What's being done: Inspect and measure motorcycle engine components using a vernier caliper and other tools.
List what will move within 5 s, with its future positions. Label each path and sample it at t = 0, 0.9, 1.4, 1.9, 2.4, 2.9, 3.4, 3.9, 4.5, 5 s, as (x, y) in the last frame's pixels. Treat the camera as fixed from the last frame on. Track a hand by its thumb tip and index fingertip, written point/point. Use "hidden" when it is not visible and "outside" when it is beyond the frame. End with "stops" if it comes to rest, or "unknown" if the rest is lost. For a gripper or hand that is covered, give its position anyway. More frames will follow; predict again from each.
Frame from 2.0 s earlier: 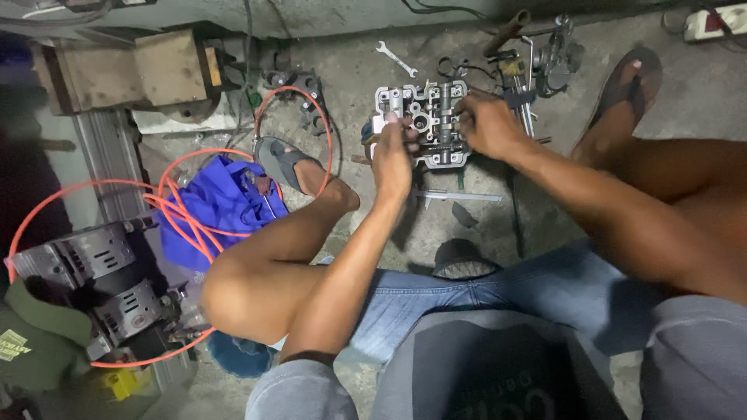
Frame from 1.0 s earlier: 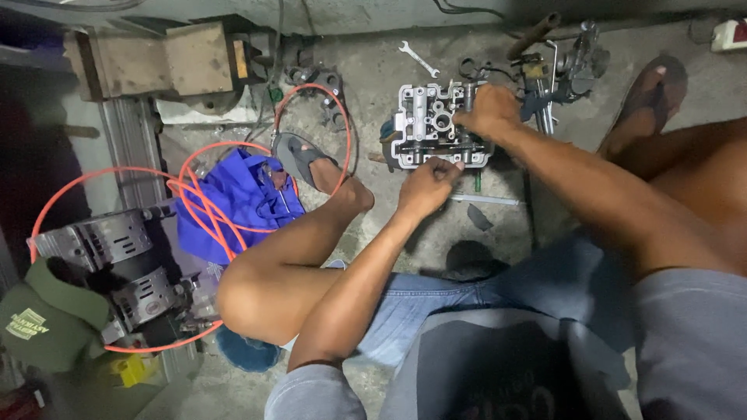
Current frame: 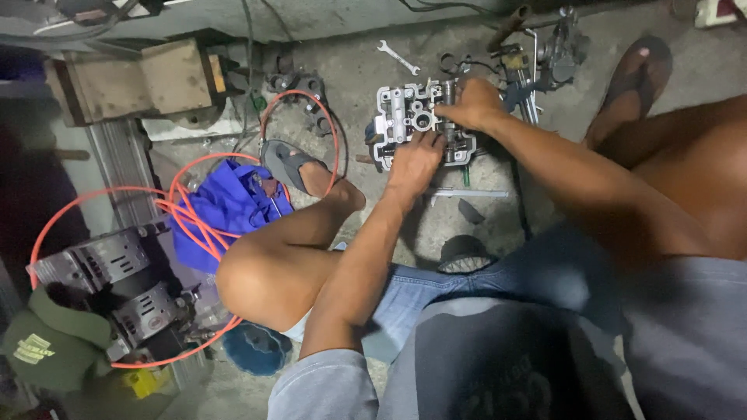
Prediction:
steel camshaft with sprocket: (451, 119) (424, 94) (388, 101) (387, 101) (399, 99) (417, 148) (427, 129) (443, 131) (435, 137) (448, 116)
dark blue-grey rag: (516, 93) (516, 93) (516, 93) (470, 97) (480, 103) (481, 105) (484, 108) (488, 113) (470, 116) (457, 118)
left hand: (425, 154)/(437, 143) (445, 105)/(433, 76) (324, 97)/(409, 76) (318, 95)/(404, 76) (333, 85)/(418, 72) (371, 109)/(437, 129) (427, 135)/(421, 149) (445, 142)/(433, 145) (446, 142)/(433, 155) (439, 137)/(438, 127)
right hand: (439, 112)/(457, 115) (428, 91)/(433, 70) (495, 114)/(509, 111) (465, 95)/(483, 96) (501, 96)/(507, 90) (418, 143)/(412, 116) (416, 130)/(441, 115) (464, 55)/(490, 63) (428, 122)/(465, 121) (451, 59)/(459, 96)

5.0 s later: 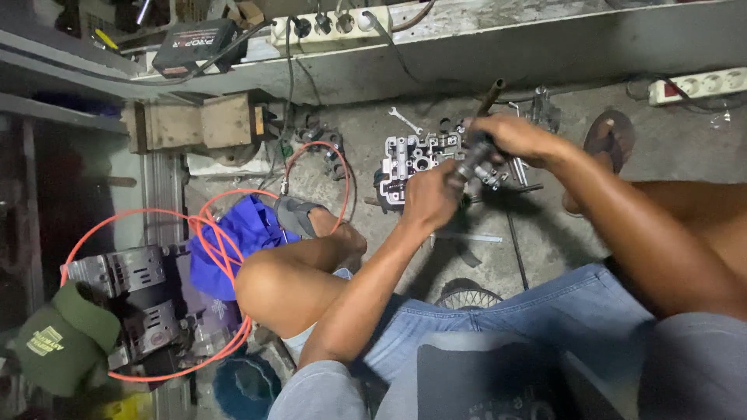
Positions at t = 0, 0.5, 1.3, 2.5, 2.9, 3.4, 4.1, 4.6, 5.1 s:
steel camshaft with sprocket: (467, 169) (429, 184) (420, 151) (430, 185) (426, 163) (440, 181) (436, 174) (431, 171) (436, 161)
dark blue-grey rag: (481, 145) (425, 153) (432, 182) (428, 167) (432, 150) (438, 159) (440, 158) (443, 158) (460, 123)
left hand: (459, 186)/(457, 179) (374, 143)/(447, 148) (380, 136)/(443, 149) (417, 118)/(436, 141) (390, 111)/(424, 127) (427, 117)/(445, 145) (419, 114)/(447, 141) (411, 108)/(450, 127) (406, 112)/(427, 132)
right hand: (469, 127)/(475, 155) (433, 180)/(412, 151) (433, 179)/(434, 175) (436, 183)/(434, 185) (439, 165)/(431, 145) (454, 181)/(442, 175) (445, 174)/(445, 164) (456, 168)/(451, 144) (471, 132)/(471, 110)

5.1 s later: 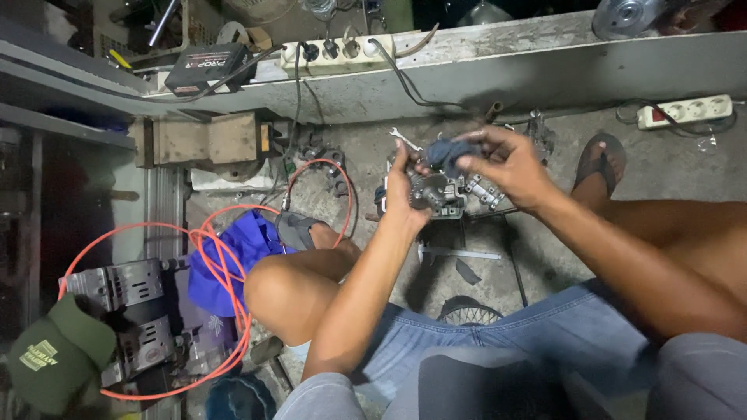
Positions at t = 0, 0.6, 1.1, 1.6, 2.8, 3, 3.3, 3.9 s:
steel camshaft with sprocket: (427, 187) (439, 197) (428, 195) (432, 187) (438, 232) (436, 232) (437, 229) (424, 212)
dark blue-grey rag: (449, 153) (444, 182) (453, 185) (468, 161) (472, 205) stops
left hand: (399, 140)/(419, 159) (433, 139)/(451, 160) (422, 151)/(445, 161) (413, 140)/(441, 153) (408, 186)/(443, 199) (409, 188)/(442, 200) (405, 186)/(446, 195) (384, 182)/(425, 188)
right hand: (460, 161)/(460, 141) (447, 191)/(445, 178) (441, 194)/(446, 186) (477, 133)/(458, 144) (493, 225)/(490, 220) (492, 226)/(488, 220) (492, 228)/(488, 222) (491, 226)/(485, 213)

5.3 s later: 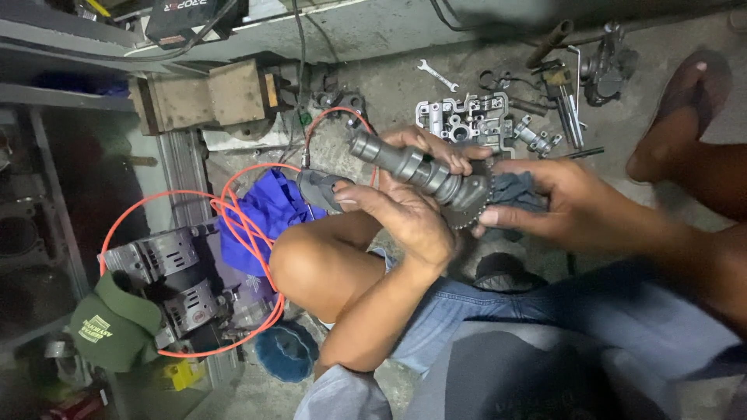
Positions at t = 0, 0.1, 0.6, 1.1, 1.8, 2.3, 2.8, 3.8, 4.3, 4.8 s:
steel camshaft with sprocket: (420, 173) (424, 169) (456, 128) (449, 144) (496, 144) (512, 187) (492, 170) (527, 190) (514, 164) (507, 175)
dark blue-grey rag: (516, 196) (513, 198) (534, 171) (546, 105) (497, 133) (517, 150) (497, 106) (556, 84) (574, 119) (552, 167)
left hand: (340, 201)/(427, 154) (345, 202)/(429, 148) (477, 139)/(510, 145) (375, 176)/(492, 168) (465, 171)/(489, 192) (480, 166)/(526, 191) (410, 126)/(513, 185) (459, 141)/(528, 232) (546, 194)/(574, 199) (531, 183)/(527, 153)
right hand: (486, 225)/(474, 208) (487, 221)/(478, 215) (512, 206)/(494, 170) (570, 133)/(602, 116) (490, 166)/(508, 132) (488, 106)/(526, 93) (517, 103)/(515, 99) (600, 58)/(544, 45) (589, 91)/(615, 62) (542, 166)/(535, 156)

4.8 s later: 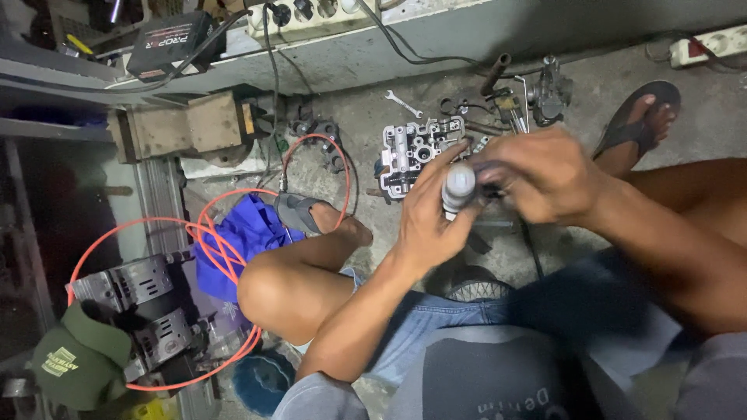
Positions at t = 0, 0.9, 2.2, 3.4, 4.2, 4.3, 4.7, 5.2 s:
steel camshaft with sprocket: (460, 190) (452, 216) (456, 233) (384, 138) (378, 125) (374, 126) (378, 122) (379, 129)
dark blue-grey rag: (495, 181) (496, 199) (494, 197) hidden (453, 100) stops
silver vernier caliper: hidden hidden hidden (474, 212) (474, 212) (474, 212) (472, 217) (470, 112)
left hand: (481, 196)/(475, 170) (459, 205)/(452, 172) (481, 230)/(490, 203) (422, 141)/(433, 140) (326, 124)/(420, 134) (321, 129)/(421, 134) (328, 124)/(422, 130) (343, 120)/(414, 133)
right hand: (486, 180)/(481, 172) (473, 176)/(455, 163) (472, 194)/(450, 187) unknown

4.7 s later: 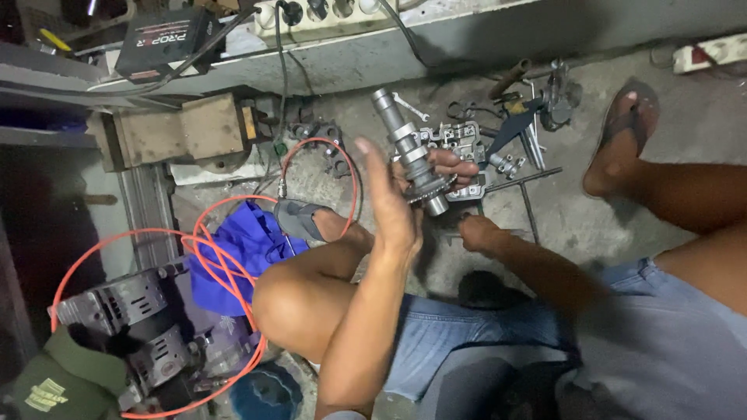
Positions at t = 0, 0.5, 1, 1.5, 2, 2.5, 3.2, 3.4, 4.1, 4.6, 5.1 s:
steel camshaft with sprocket: (410, 152) (403, 154) (443, 170) (447, 185) (454, 184) (444, 145) (430, 150) (446, 157) (440, 161) (441, 172) (439, 192)
silver vernier caliper: (484, 234) (512, 141) (551, 100) (506, 110) (507, 119) (522, 76) (523, 104) (522, 128) (511, 153) (555, 157) (560, 174)
left hand: (354, 154)/(457, 160) (365, 145)/(441, 157) (399, 163)/(481, 186) (387, 166)/(492, 199) (415, 188)/(497, 225) (475, 162)/(468, 155) (458, 154)/(442, 132) (447, 158)/(436, 125) (430, 171)/(434, 141) (437, 165)/(435, 141) (446, 192)/(427, 143)
right hand: (466, 242)/(471, 244) (502, 152)/(512, 136) (504, 128)/(507, 69) (518, 140)/(506, 73) (520, 147)/(500, 76) (519, 110)/(512, 51) (515, 130)/(503, 62) (519, 152)/(493, 83) (510, 170)/(477, 119) (501, 173)/(483, 121) (492, 181)/(484, 133)

